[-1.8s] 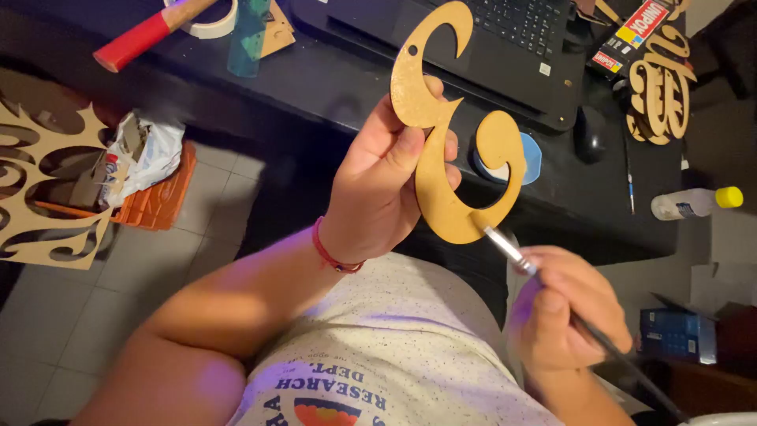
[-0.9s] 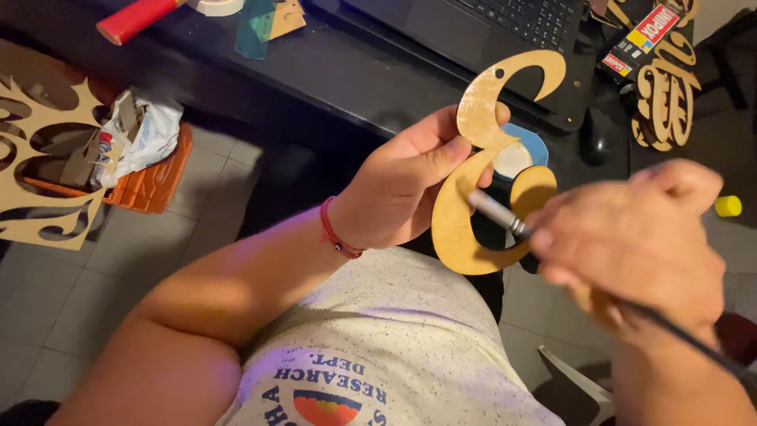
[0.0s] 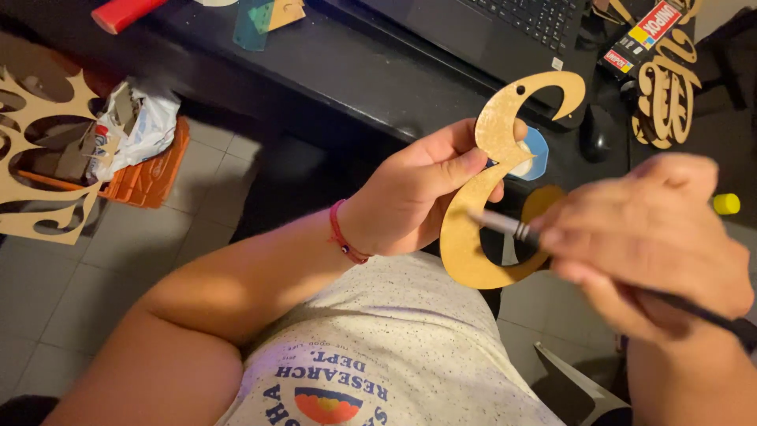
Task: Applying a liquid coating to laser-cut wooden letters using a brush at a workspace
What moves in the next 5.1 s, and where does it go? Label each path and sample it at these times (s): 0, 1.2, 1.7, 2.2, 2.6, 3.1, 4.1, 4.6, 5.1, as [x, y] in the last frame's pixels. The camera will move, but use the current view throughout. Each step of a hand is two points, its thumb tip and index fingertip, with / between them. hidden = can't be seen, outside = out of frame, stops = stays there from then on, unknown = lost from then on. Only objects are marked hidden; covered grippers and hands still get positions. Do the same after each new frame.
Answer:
wooden script letter E: [497, 169] [507, 177] [369, 100] [386, 108] [572, 221] [681, 258] outside outside outside
black-handled paintbrush: [615, 282] [682, 220] [618, 261] [675, 303] [684, 262] [699, 276] outside outside [739, 121]
left hand: [484, 156]/[518, 133] [471, 166]/[492, 142] [357, 97]/[358, 83] [383, 105]/[388, 93] [540, 210]/[546, 204] [623, 247]/[623, 247] unknown
right hand: [561, 261]/[548, 247] [677, 212]/[650, 218] [632, 273]/[613, 265] [655, 287]/[624, 278] [674, 258]/[658, 238] [661, 264]/[650, 270] outside outside [715, 112]/[719, 128]

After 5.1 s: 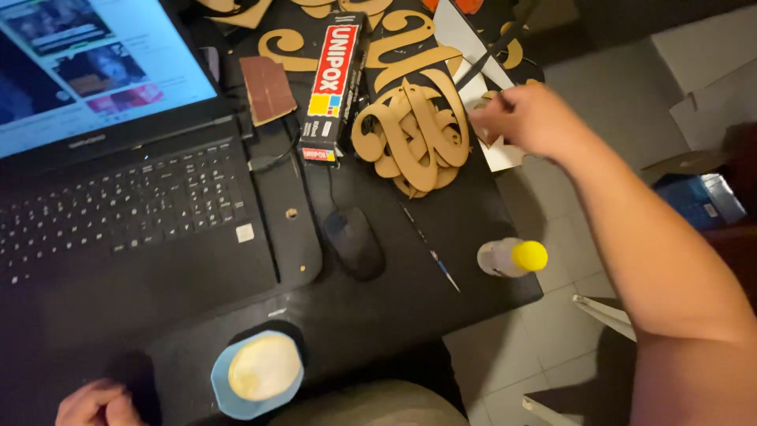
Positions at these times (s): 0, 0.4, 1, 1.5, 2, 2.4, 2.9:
black-handled paintbrush: [506, 106] [493, 119] [554, 114] [605, 405] outside outside outside
wooden script letter W: [414, 128] [419, 130] [454, 86] [434, 204] [242, 383] outside outside
left hand: [120, 390]/[124, 395] [131, 390]/[138, 386] [128, 401]/[138, 398] outside outside outside outside
right hand: [474, 113]/[493, 128] [460, 136]/[476, 151] [509, 95]/[524, 100] [496, 360]/[513, 344] outside outside outside

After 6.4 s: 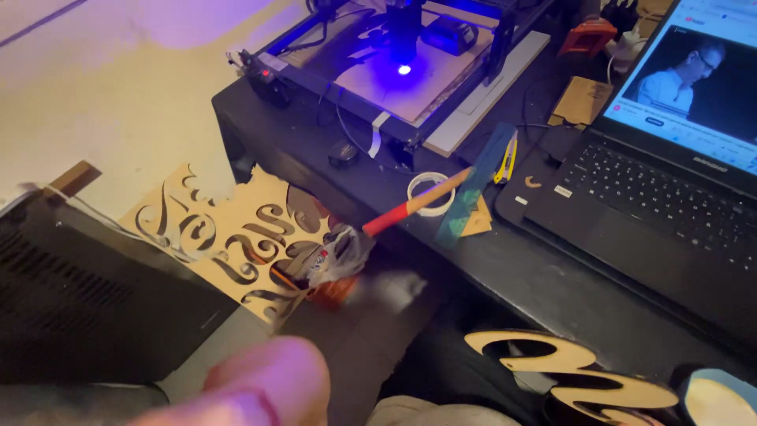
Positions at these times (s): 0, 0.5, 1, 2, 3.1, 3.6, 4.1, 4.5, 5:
wooden script letter W: hidden hidden [610, 370] [731, 410] [577, 320] [566, 325] [573, 347] [608, 371] [611, 380]

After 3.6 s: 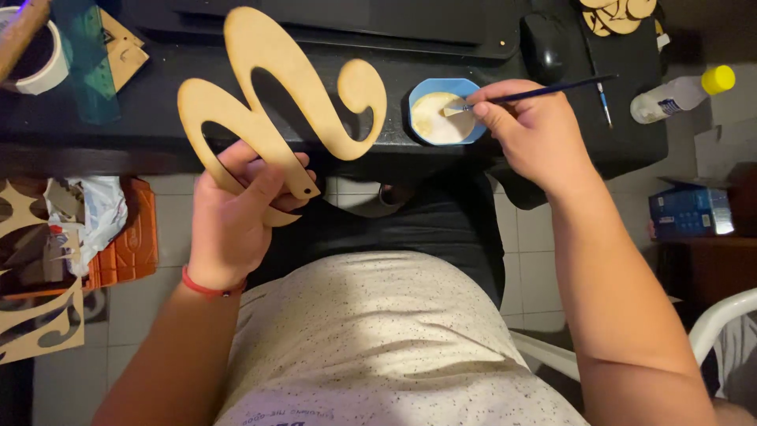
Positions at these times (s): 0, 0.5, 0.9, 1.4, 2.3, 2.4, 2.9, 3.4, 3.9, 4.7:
black-handled paintbrush: [530, 93] [575, 79] [596, 121] [613, 203] [594, 242] [609, 244] [620, 244] [652, 217] [658, 241] [680, 245]
wooden script letter W: [272, 118] [293, 138] [332, 140] [331, 147] [337, 152] [339, 156] [351, 158] [355, 160] [354, 160] [348, 157]
left hand: [281, 164]/[295, 155] [299, 180]/[309, 165] [332, 191]/[341, 171] [330, 200]/[342, 177] [336, 209]/[353, 189] [336, 211]/[354, 191] [343, 216]/[359, 196] [346, 221]/[361, 196] [346, 223]/[358, 197] [341, 220]/[354, 200]
right hand: [478, 104]/[473, 102] [540, 68]/[533, 82] [554, 114]/[541, 109] [542, 166]/[544, 162] [509, 202]/[507, 193] [520, 205]/[520, 197] [528, 205]/[527, 194] [581, 186]/[581, 177] [595, 214]/[588, 203] [638, 238]/[621, 223]

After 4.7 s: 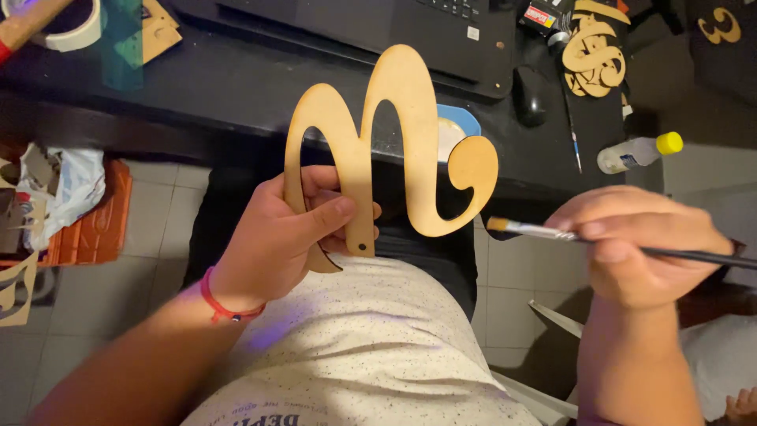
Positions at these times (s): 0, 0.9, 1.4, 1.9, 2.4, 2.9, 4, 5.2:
black-handled paintbrush: [633, 248] [637, 238] [640, 176] [647, 164] [629, 203] [613, 185] [626, 194] [622, 216]
wooden script letter W: [364, 148] [368, 153] [374, 162] [373, 161] [375, 164] stops
left hand: [351, 202]/[361, 189] [353, 207]/[368, 192] [357, 211]/[372, 201] [356, 213]/[374, 201] [360, 215]/[379, 206] [362, 213]/[382, 208] [359, 216]/[375, 203] [362, 214]/[376, 199]
right hand: [601, 240]/[588, 230] [589, 227]/[593, 224] [589, 173]/[598, 165] [611, 170]/[620, 160] [592, 204]/[593, 191] [563, 189]/[568, 180] [596, 186]/[600, 175] [577, 190]/[576, 185]

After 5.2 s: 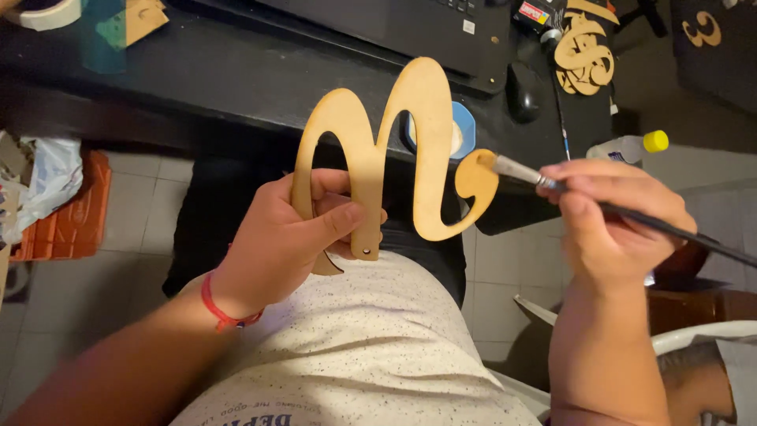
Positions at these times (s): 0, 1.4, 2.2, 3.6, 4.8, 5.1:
black-handled paintbrush: [621, 213] [594, 230] [592, 273] [619, 271] [576, 267] [619, 283]
wooden script letter W: [380, 156] [374, 149] [365, 145] [397, 153] [423, 155] [445, 152]
left hand: [363, 207]/[376, 193] [356, 200]/[368, 185] [353, 196]/[361, 177] [383, 200]/[396, 196] [411, 207]/[418, 203] [431, 209]/[442, 210]
right hand: [577, 187]/[576, 182] [566, 220]/[571, 210] [547, 248]/[545, 243] [544, 233]/[532, 220] [550, 232]/[563, 220] [538, 246]/[588, 218]

